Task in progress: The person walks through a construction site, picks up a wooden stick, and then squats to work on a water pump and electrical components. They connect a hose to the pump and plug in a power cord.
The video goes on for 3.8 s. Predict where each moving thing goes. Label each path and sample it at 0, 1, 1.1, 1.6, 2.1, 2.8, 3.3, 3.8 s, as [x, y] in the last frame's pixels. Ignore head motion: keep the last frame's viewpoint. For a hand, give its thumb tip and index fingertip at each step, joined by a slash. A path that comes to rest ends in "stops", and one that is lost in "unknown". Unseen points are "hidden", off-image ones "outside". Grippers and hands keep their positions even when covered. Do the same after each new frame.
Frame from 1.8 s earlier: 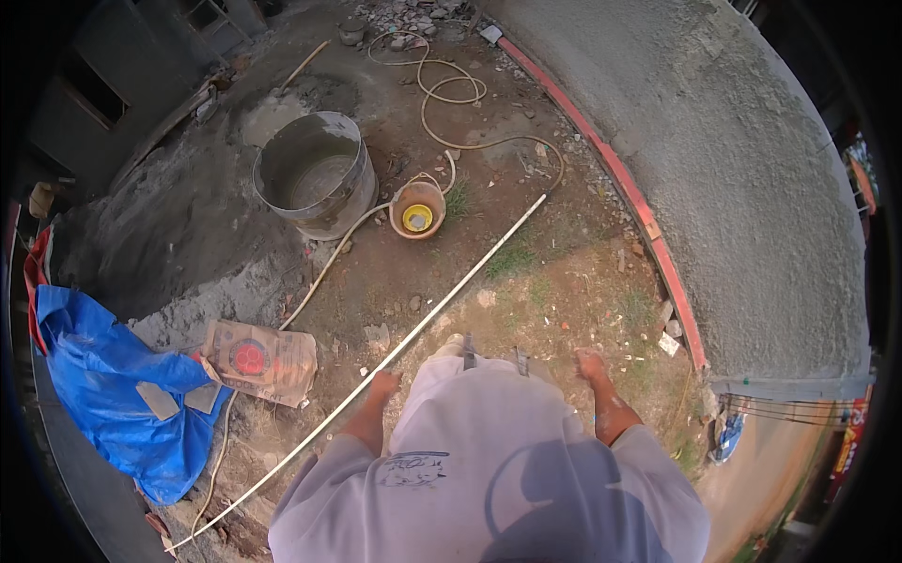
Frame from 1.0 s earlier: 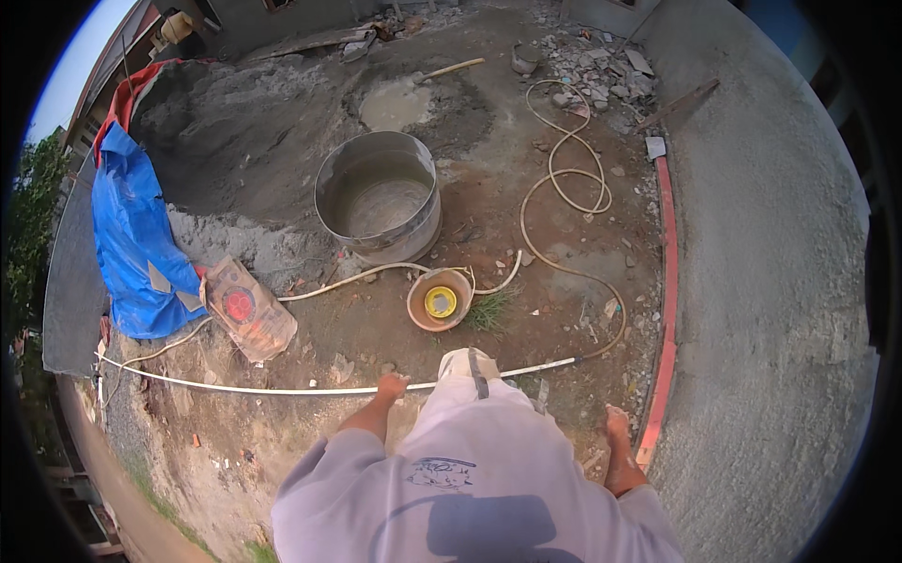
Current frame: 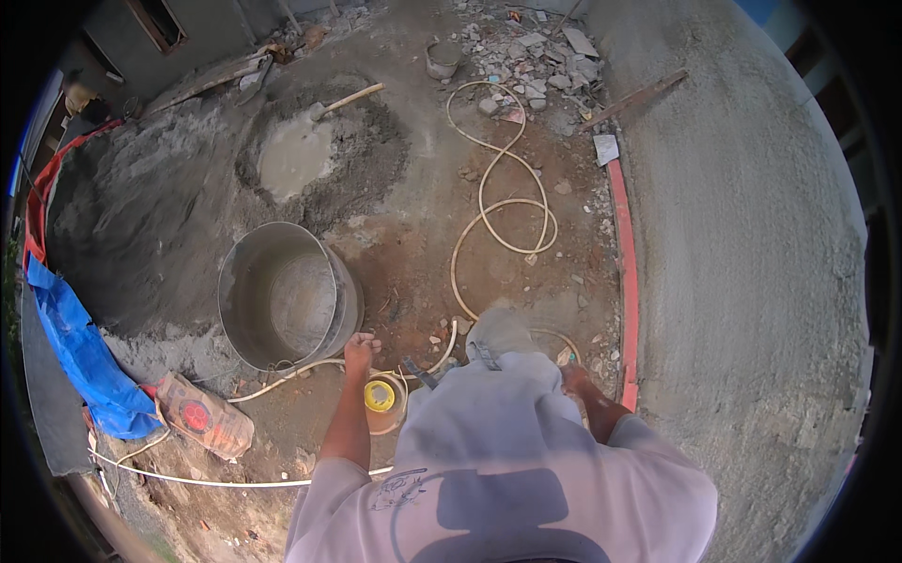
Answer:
left hand: [368, 342]/[371, 336] [373, 219]/[367, 225] [370, 216]/[365, 222] [356, 62]/[353, 67] [355, 43]/[354, 46] [345, 20]/[345, 24] outside outside
right hand: [564, 389]/[561, 374] [472, 63]/[470, 68] [470, 62]/[469, 67] [503, 109]/[503, 110] [446, 27]/[447, 31] [435, 6]/[437, 7] [432, 3]/[436, 5] outside

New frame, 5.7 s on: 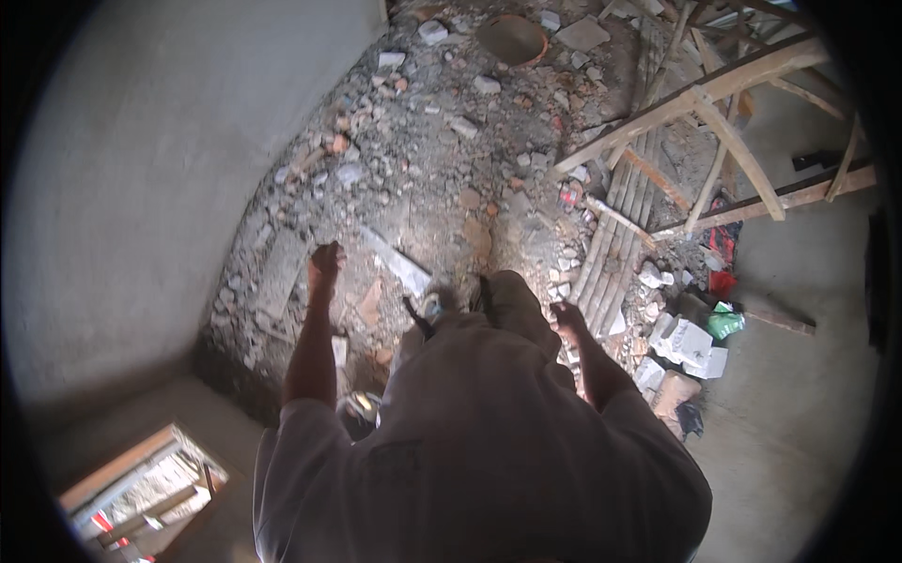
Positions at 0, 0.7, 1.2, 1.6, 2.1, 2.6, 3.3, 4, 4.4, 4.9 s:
left hand: [320, 256]/[323, 259] [365, 162]/[367, 170] outside outside outside outside outside outside outside outside
right hand: [536, 309]/[538, 304] [528, 89]/[530, 80] [502, 67]/[500, 73] [498, 52]/[502, 52] outside outside outside outside outside [250, 6]/[253, 8]

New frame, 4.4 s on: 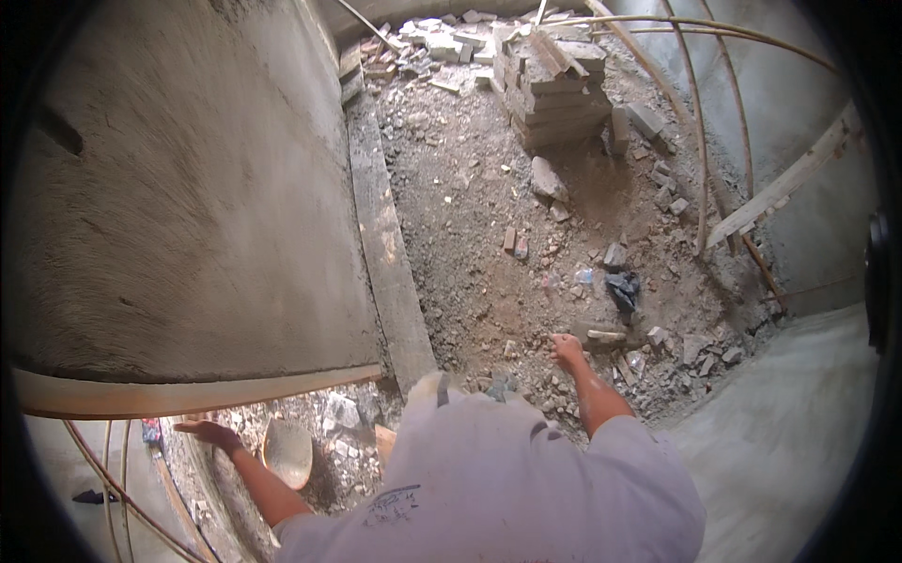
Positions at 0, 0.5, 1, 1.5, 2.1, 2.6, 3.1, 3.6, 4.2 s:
wooden-handled hammer: [445, 86] [445, 86] [445, 86] [445, 86] [445, 86] [431, 93] [398, 103] [415, 169] [443, 277]
left hand: [185, 426]/[174, 425] [382, 379]/[384, 388] [304, 158]/[293, 161] [370, 180]/[366, 190] [421, 168]/[423, 172] [438, 168]/[442, 173] [406, 147]/[416, 161] [403, 264]/[406, 272] [528, 362]/[509, 369]
right hand: [553, 336]/[552, 341] [527, 267]/[528, 274] [513, 177]/[520, 183] [481, 137]/[488, 143] [446, 102]/[452, 101] [435, 104]/[441, 105] [427, 101]/[423, 103] [432, 129]/[428, 148] [410, 226]/[419, 250]

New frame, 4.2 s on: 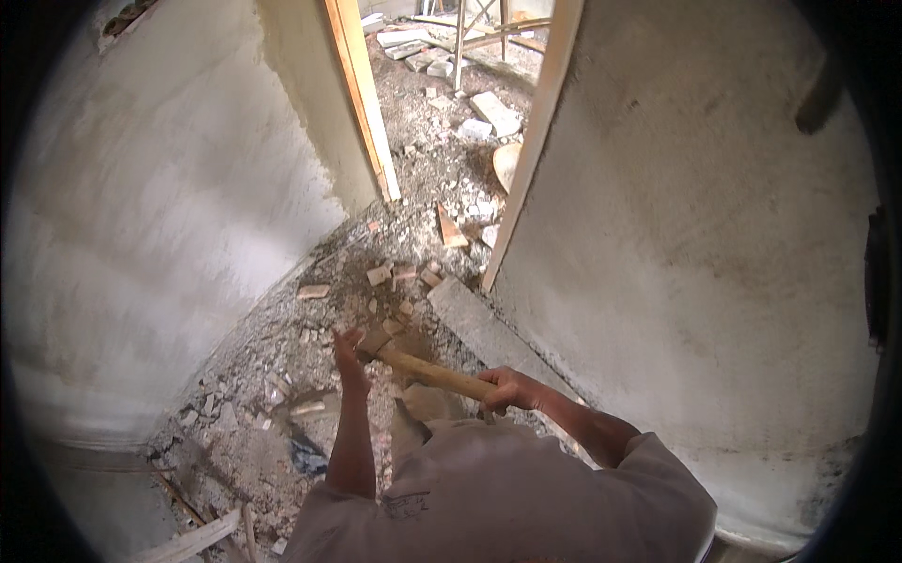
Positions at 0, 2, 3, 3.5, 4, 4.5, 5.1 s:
wooden-handled hammer: [426, 370] [536, 214] [574, 227] [648, 254] [700, 252] [707, 314] [771, 322]
right hand: [483, 406]/[469, 392] [521, 208]/[512, 217] [554, 222]/[549, 225] [624, 246]/[621, 250] [689, 250]/[686, 252] [693, 301]/[689, 308] [764, 318]/[760, 321]

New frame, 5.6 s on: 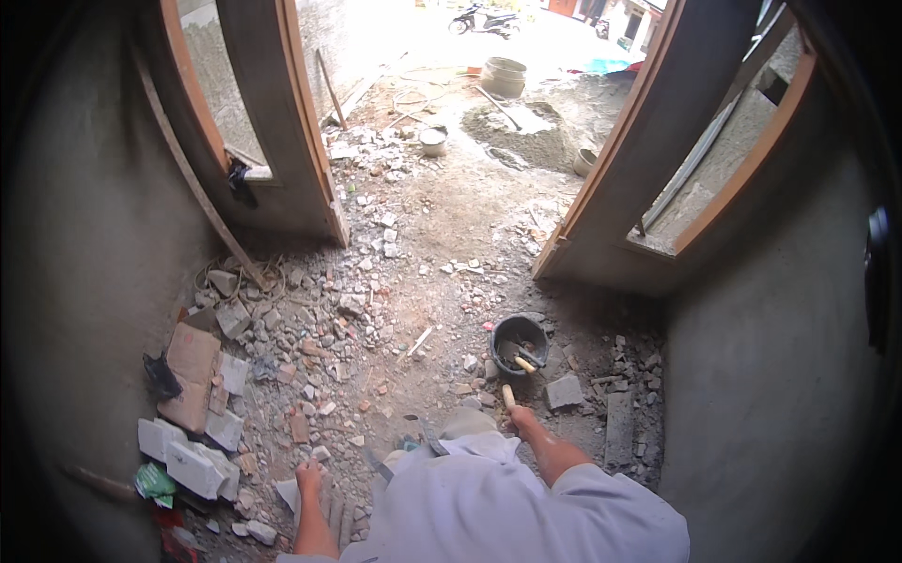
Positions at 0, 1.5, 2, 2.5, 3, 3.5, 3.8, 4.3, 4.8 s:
wooden-handled hammer: [509, 398] [487, 205] [503, 163] [503, 129] [506, 115] [477, 78] [479, 84] [470, 96] [461, 56]
left hand: [313, 458]/[318, 464] [370, 164]/[369, 167] [408, 147]/[408, 150] [414, 136]/[415, 140] [416, 110]/[417, 112] [414, 103]/[414, 105] [405, 89]/[405, 91] [416, 77]/[416, 79] [409, 70]/[410, 71]
right hand: [503, 410]/[501, 412] [488, 207]/[487, 215] [500, 166]/[504, 172] [503, 129]/[507, 136] [500, 116]/[504, 122] [478, 79]/[478, 83] [474, 84]/[474, 88] [468, 94]/[470, 98] [460, 57]/[463, 60]

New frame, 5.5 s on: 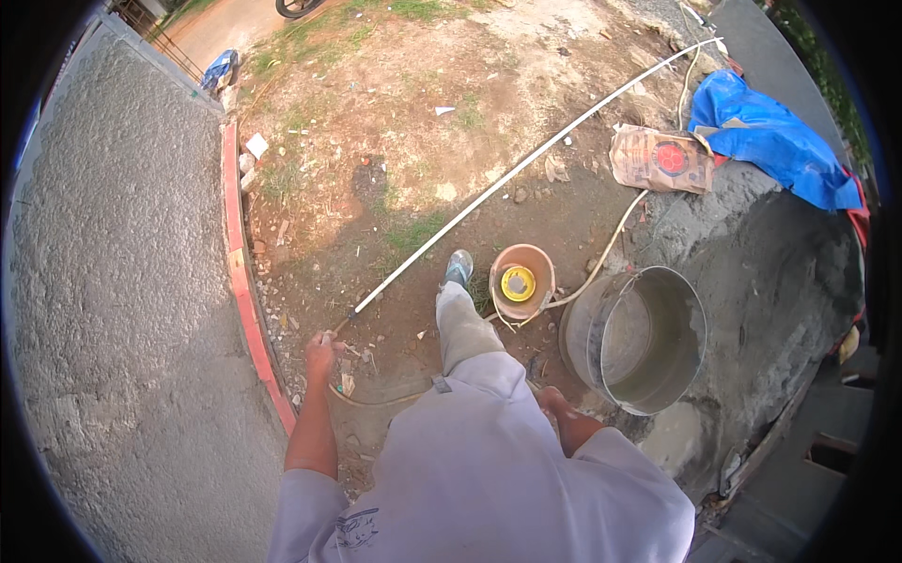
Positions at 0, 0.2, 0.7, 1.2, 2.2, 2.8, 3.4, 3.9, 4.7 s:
wooden-handled hammer: [536, 388] [505, 287] [493, 104] [520, 118] outside outside outside outside outside
left hand: [330, 339]/[337, 340] [337, 310]/[341, 317] [341, 178]/[342, 184] [385, 22]/[384, 26] outside outside outside outside outside
right hand: [530, 397]/[539, 403] [515, 290]/[519, 301] [497, 114]/[503, 121] [518, 113]/[513, 129] outside outside outside outside outside

